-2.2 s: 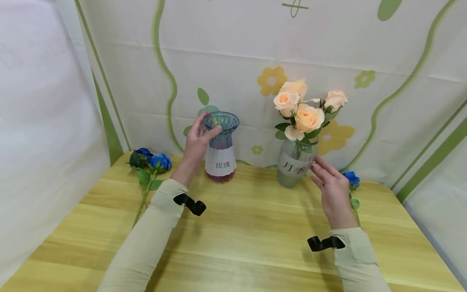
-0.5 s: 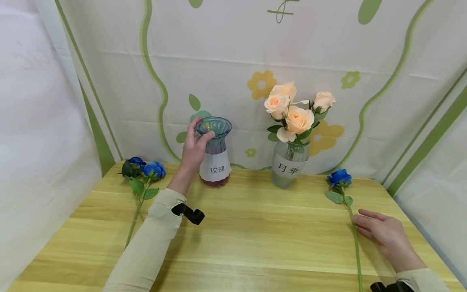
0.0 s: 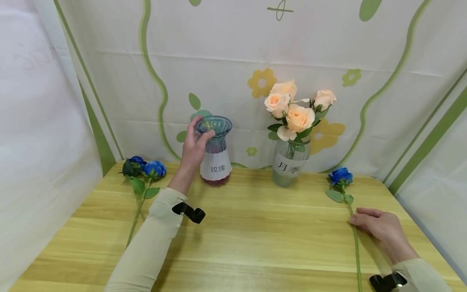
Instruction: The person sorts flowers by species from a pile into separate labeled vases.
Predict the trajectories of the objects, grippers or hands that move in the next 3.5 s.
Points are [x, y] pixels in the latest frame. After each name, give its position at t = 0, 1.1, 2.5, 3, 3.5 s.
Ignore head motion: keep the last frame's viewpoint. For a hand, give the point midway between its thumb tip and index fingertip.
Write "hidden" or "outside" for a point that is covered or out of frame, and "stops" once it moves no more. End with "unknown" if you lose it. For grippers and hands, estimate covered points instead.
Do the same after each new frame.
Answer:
blue rose with open bloom: [346, 196] [367, 176] [331, 181] [323, 174] [302, 151]
right hand: [356, 214] [351, 189] [307, 160] [294, 150] [264, 133]

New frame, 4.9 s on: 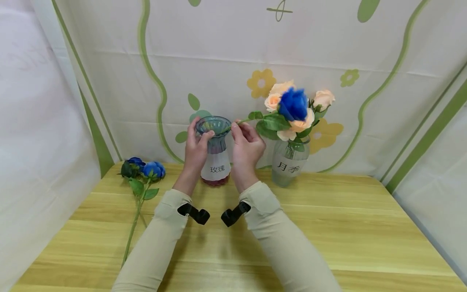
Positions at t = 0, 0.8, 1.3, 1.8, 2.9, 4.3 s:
blue rose with open bloom: [270, 121] [229, 125] stops
left hand: [204, 123] [204, 122] [180, 138] [147, 177] [133, 203] [135, 193]
right hand: [233, 122] [238, 146] [237, 157] [229, 157] unknown

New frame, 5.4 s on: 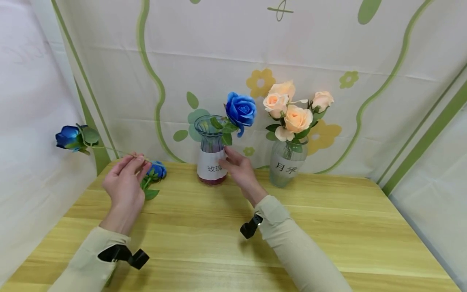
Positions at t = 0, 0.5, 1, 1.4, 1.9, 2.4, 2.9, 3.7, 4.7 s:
dark blue rose with thin stem: [98, 146] [96, 128] [99, 108] [125, 100] [157, 93] [170, 97] [188, 111] stops
left hand: [138, 154] [133, 125] [150, 110] [169, 108] [191, 113] [190, 113] [185, 126] [141, 174] [139, 205]

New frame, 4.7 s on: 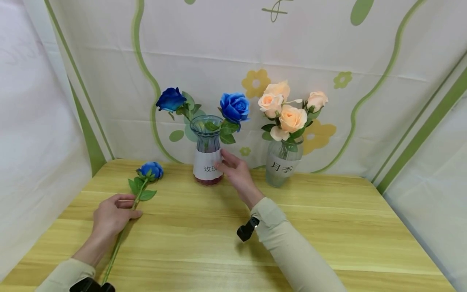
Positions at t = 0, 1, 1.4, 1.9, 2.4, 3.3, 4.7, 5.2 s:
blue rose with long green stem: [139, 195] [139, 189] [140, 182] [140, 175] [137, 167] [126, 155] [122, 116] [138, 102]
left hand: [135, 206] [134, 200] [138, 190] [139, 181] [136, 171] [134, 160] [142, 115] [161, 108]

